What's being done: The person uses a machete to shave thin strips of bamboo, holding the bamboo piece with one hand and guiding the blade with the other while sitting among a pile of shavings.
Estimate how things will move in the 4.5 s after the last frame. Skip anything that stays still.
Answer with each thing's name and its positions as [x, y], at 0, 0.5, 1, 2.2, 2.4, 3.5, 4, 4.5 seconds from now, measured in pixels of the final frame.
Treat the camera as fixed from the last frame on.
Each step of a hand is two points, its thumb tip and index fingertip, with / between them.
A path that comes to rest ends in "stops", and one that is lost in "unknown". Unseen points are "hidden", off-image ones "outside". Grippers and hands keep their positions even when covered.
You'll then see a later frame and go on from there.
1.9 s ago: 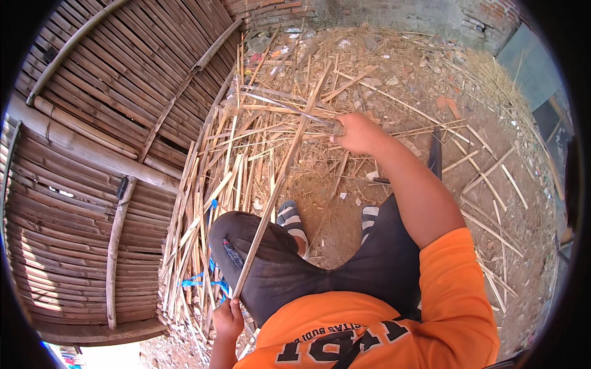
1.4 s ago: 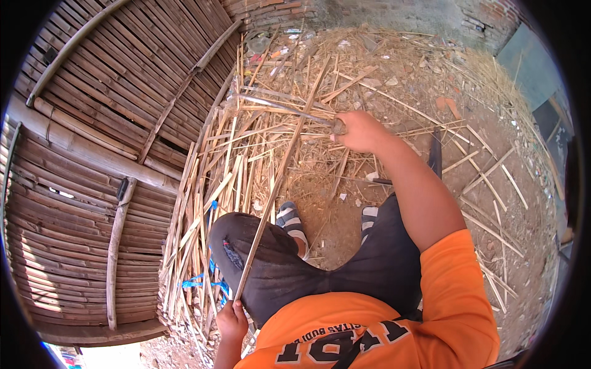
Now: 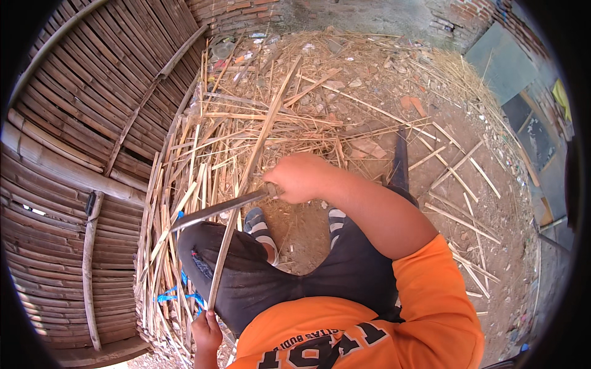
machete: [229, 205] [231, 183] [235, 169] [234, 176] [231, 196] [230, 201] [229, 224] [230, 212]
right hand: [283, 195]/[281, 184] [285, 189]/[282, 177] [287, 177]/[286, 164] [287, 184]/[286, 170] [285, 190]/[282, 176] [283, 193]/[280, 180] [283, 205]/[276, 193] [285, 201]/[283, 187]

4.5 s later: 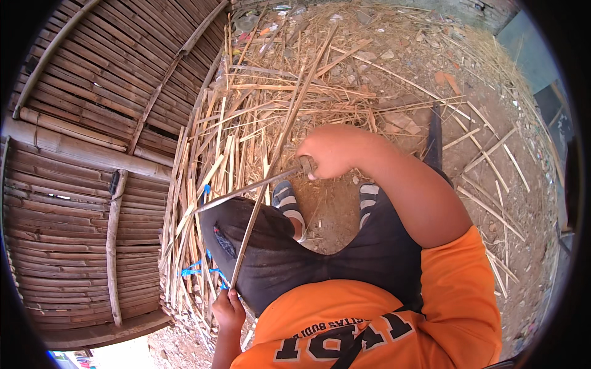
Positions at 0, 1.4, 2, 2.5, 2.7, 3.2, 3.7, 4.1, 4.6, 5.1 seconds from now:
machete: [257, 184] [268, 95] [263, 132] [274, 90] [245, 190] [250, 157] [253, 138] [278, 72] [274, 70] [279, 107]
long bamboo strip: [277, 152] [277, 140] [271, 131] [276, 131] [267, 126] [264, 124] [249, 115] [244, 116] [236, 111] [246, 111]
left hand: [232, 289]/[233, 299] [235, 287]/[237, 295] [238, 288]/[241, 299] [237, 291]/[240, 301] [235, 288]/[239, 298] [230, 285]/[234, 295] [224, 281]/[232, 289] [223, 284]/[232, 295] [223, 282]/[233, 298] [222, 273]/[232, 293]
right hand: [316, 175]/[314, 159] [325, 119]/[323, 105] [332, 133]/[323, 120] [345, 114]/[342, 102] [317, 159]/[309, 151] [323, 143]/[314, 131] [330, 137]/[320, 122] [343, 105]/[338, 91] [335, 108]/[331, 95] [347, 111]/[343, 102]

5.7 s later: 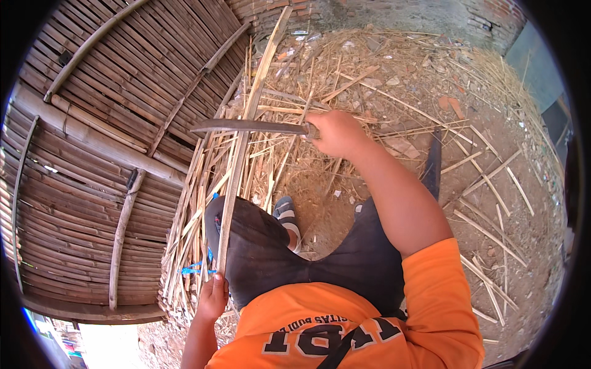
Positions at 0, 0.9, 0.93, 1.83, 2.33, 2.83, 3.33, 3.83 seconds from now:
machete: [259, 126] [300, 74] [298, 77] [406, 93] [395, 97] [374, 96] [391, 98] [420, 100]
long bamboo strip: [244, 133] [254, 134] [253, 134] [205, 152] [199, 194] hidden hidden hidden
left hand: [217, 274]/[225, 292] [215, 276]/[222, 295] [216, 275]/[222, 295] [191, 252]/[198, 265] [201, 260]/[189, 261] [257, 303]/[253, 300] [259, 250]/[255, 248] [264, 238]/[256, 237]
right hand: [315, 141]/[313, 130] [336, 110]/[342, 104] [334, 114]/[339, 107] [387, 102]/[389, 106] [380, 110]/[383, 114] [358, 104]/[361, 108] [379, 110]/[384, 115] [408, 113]/[414, 120]

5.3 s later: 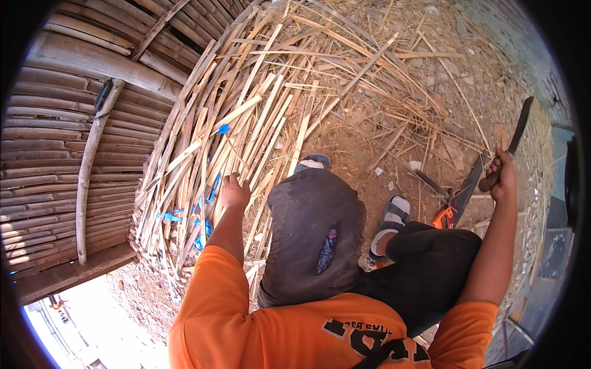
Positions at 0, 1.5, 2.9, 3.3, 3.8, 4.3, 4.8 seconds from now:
machete: [513, 144] [511, 141] [505, 135] [500, 131] [488, 123] [498, 134] [498, 133]
flat tan bamboo strip: [295, 157] [290, 159] [244, 110] [248, 141] [256, 133] [268, 132] [300, 120]
left hand: [244, 182]/[237, 176] [264, 209]/[261, 205] [206, 185]/[200, 177] [196, 166]/[196, 146] [179, 141]/[171, 117] [123, 131]/[99, 82] [241, 66]/outside
right hand: [497, 144]/[498, 154] [494, 143]/[496, 155] [488, 138]/[489, 148] [482, 135]/[484, 145] [470, 132]/[475, 143] [479, 146]/[482, 153] [483, 148]/[485, 152]

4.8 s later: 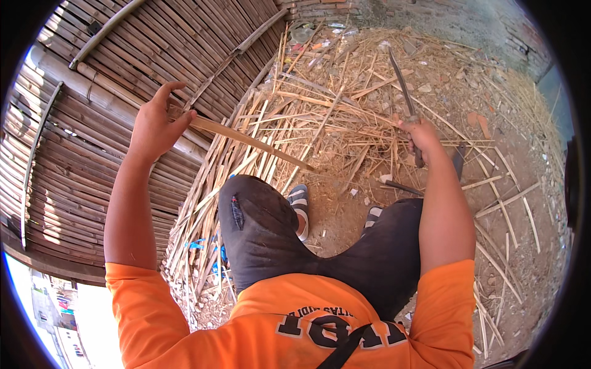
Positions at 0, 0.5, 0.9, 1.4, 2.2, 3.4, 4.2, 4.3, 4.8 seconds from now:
machete: [409, 103] [384, 99] [354, 108] [307, 94] [301, 158] [298, 161] [313, 168] [311, 164] [321, 169]
flat tan bamboo strip: [235, 136] [245, 124] [246, 110] [227, 117] [227, 122] [232, 125] stops
left hand: [192, 111]/[182, 89] [179, 69]/[202, 66] [183, 69]/[197, 81] [172, 86]/[185, 95] [173, 92]/[183, 104] [171, 95]/[178, 109] stops
right hand: [400, 122]/[408, 126] [384, 124]/[392, 123] [363, 137]/[376, 133] [292, 127]/[307, 122] [307, 183]/[316, 171] [305, 185]/[313, 177] [315, 193]/[325, 185] [313, 188]/[322, 181] [323, 194]/[330, 186]

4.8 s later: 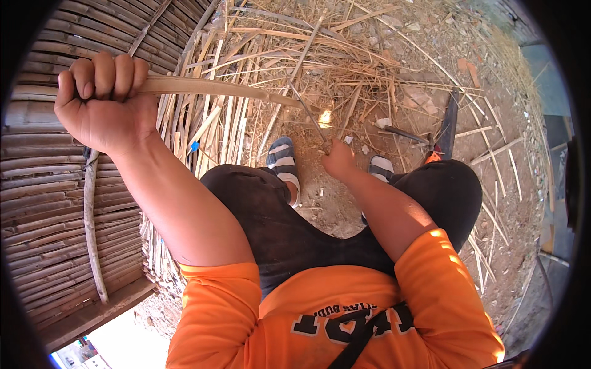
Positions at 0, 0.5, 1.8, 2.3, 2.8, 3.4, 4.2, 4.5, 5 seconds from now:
machete: [314, 120] [275, 73] [256, 109] [239, 88] [231, 83] [252, 74] [269, 89] [274, 93] [301, 105]
flat tan bamboo strip: [208, 87] [207, 89] [204, 96] [199, 90] [194, 93] [198, 87] [208, 86] stops
left hand: [67, 71]/[88, 94] [59, 77]/[77, 107] [73, 85]/[86, 93] [74, 86]/[87, 94] [70, 89]/[85, 94] [71, 73]/[87, 87] [67, 72]/[86, 94] [63, 76]/[86, 94] [68, 75]/[88, 95]
right hand: [321, 152]/[326, 140] [295, 133]/[302, 125] [285, 156]/[290, 138] [280, 146]/[286, 125] [282, 141]/[285, 119] [284, 135]/[289, 116] [302, 140]/[303, 125] [299, 137]/[303, 125] [311, 140]/[316, 130]

